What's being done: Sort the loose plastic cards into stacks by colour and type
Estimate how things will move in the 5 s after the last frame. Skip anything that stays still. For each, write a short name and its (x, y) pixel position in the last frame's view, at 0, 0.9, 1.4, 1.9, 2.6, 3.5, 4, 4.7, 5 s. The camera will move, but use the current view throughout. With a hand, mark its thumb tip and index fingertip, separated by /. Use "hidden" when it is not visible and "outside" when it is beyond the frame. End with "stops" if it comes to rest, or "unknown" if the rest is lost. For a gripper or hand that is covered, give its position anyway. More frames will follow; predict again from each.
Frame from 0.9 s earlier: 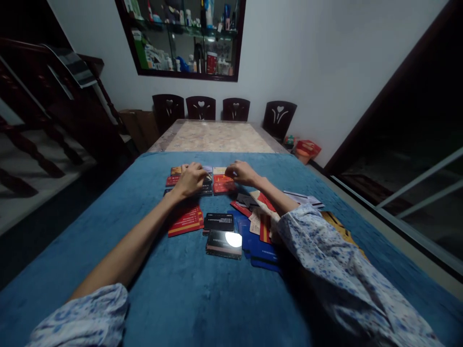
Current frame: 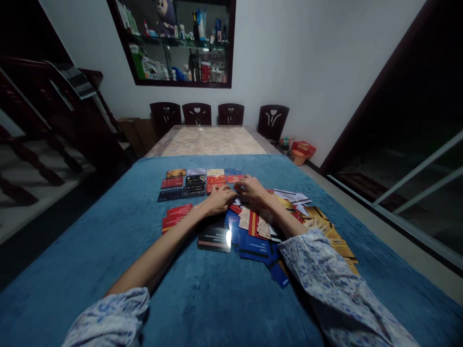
stack of pale lavender cards: (236, 197) (230, 199) (230, 199) (224, 202) (221, 201) (216, 199) stops
left hand: (229, 201)/(236, 203) (225, 206)/(228, 201) (228, 207)/(230, 207) (218, 208)/(220, 206) (215, 207)/(211, 212) (206, 197)/(213, 195) (207, 201)/(212, 195) (211, 207)/(214, 195) (210, 206)/(213, 194)
right hand: (239, 190)/(234, 191) (232, 196)/(228, 197) (235, 195)/(228, 195) (227, 208)/(225, 201) (226, 209)/(224, 204) (226, 195)/(219, 192) (226, 198)/(220, 190) (225, 204)/(220, 191) (224, 204)/(220, 191)

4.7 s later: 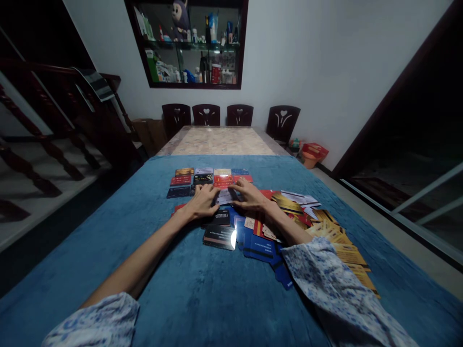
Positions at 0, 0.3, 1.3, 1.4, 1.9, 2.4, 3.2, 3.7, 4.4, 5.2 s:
stack of pale lavender cards: (224, 197) (224, 196) (217, 187) (215, 183) (206, 170) (200, 166) stops
left hand: (218, 205)/(220, 193) (217, 204)/(220, 192) (210, 195)/(214, 185) (209, 192)/(213, 183) (202, 181)/(205, 176) (198, 175)/(198, 172) (197, 175)/(198, 175) (197, 176)/(199, 176) (198, 176)/(200, 176) (198, 173)/(204, 173)
right hand: (231, 203)/(227, 190) (230, 203)/(227, 190) (226, 196)/(224, 185) (225, 193)/(223, 183) (217, 181)/(217, 174) (212, 175)/(212, 170) stops

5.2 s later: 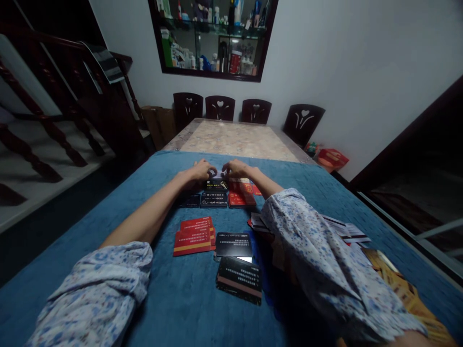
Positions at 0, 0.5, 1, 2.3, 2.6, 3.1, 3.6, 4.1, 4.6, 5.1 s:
stack of black cards: (234, 244) (234, 244) (234, 244) (234, 240) (234, 236) (234, 235) (234, 230) (232, 223) stops
left hand: (209, 175)/(216, 175) (215, 175)/(218, 177) (221, 185)/(227, 187) (224, 240)/(228, 246) (224, 240)/(230, 238) (224, 242)/(227, 240) (218, 226)/(227, 225) (213, 221)/(228, 214) (213, 224)/(227, 211) (218, 225)/(226, 209)
right hand: (226, 177)/(222, 173) (235, 174)/(228, 175) (249, 183)/(241, 185) (241, 235)/(236, 236) (241, 237)/(234, 229) (242, 241)/(236, 230) (243, 222)/(238, 224) (244, 218)/(234, 211) (245, 228)/(231, 208) (242, 228)/(231, 206)

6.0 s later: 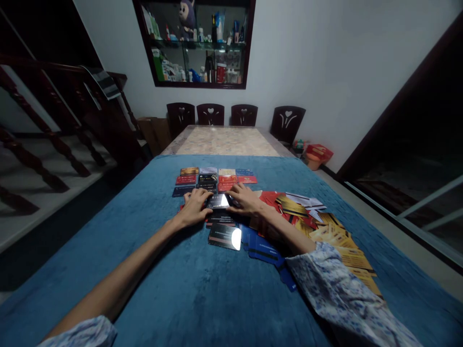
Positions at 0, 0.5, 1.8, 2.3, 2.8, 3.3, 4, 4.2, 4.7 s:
stack of black cards: (219, 200) (208, 190) (204, 186) stops
stack of red cards: (182, 209) (182, 209) (182, 209) (182, 209) (182, 209) (182, 209) (182, 209) (191, 215) (189, 215)
left hand: (209, 209)/(214, 196) (201, 197)/(205, 185) (198, 194)/(203, 183) (198, 194)/(203, 188) (200, 193)/(203, 189) (202, 190)/(203, 189) (189, 204)/(193, 205) (184, 216)/(190, 214) (184, 228)/(187, 224)
right hand: (226, 210)/(223, 194) (217, 197)/(215, 183) (213, 193)/(211, 184) (213, 194)/(209, 186) (212, 194)/(208, 186) (210, 192)/(207, 187) (204, 202)/(200, 202) (198, 215)/(195, 209) (199, 227)/(200, 220)

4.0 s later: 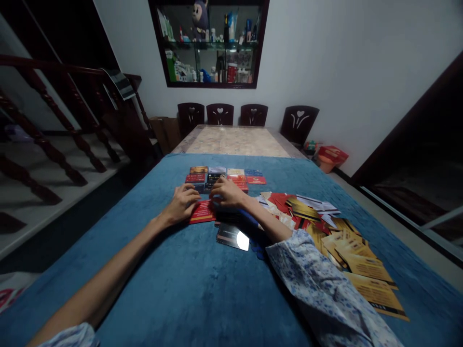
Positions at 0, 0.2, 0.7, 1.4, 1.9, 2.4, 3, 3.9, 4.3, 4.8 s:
stack of red cards: (202, 211) (200, 213) (195, 215) (192, 213) (192, 213) (193, 211) (193, 211) (203, 205) (221, 191) (237, 180)
left hand: (198, 201)/(202, 202) (193, 213)/(199, 211) (193, 225)/(196, 221) (189, 221)/(197, 219) (185, 212)/(195, 205) (185, 216)/(195, 202) (186, 217)/(192, 202) (194, 213)/(198, 199) (211, 200)/(214, 186) (227, 190)/(229, 179)
right hand: (212, 200)/(209, 200) (207, 212)/(204, 207) (207, 224)/(208, 217) (205, 216)/(208, 219) (208, 206)/(200, 203) (209, 211)/(199, 201) (206, 212)/(199, 199) (211, 212)/(209, 197) (229, 198)/(224, 186) (243, 189)/(241, 181)

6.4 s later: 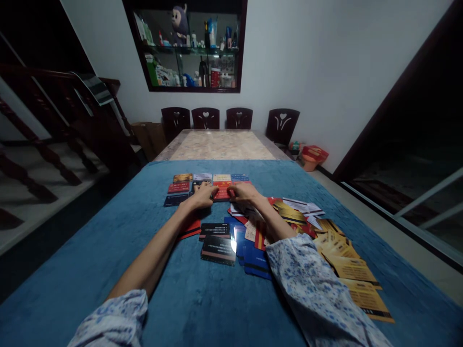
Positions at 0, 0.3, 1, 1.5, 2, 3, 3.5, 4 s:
left hand: (209, 203)/(219, 195) (216, 202)/(218, 194) (217, 200)/(219, 193) (216, 200)/(219, 194) (216, 201)/(219, 195) (216, 189)/(218, 192) (216, 189)/(222, 190) (206, 212)/(214, 211)
right hand: (231, 200)/(229, 195) (231, 200)/(230, 195) (230, 201)/(230, 195) (228, 200)/(227, 193) (229, 200)/(226, 193) (229, 191)/(228, 192) (225, 188)/(225, 190) (218, 193)/(217, 196)

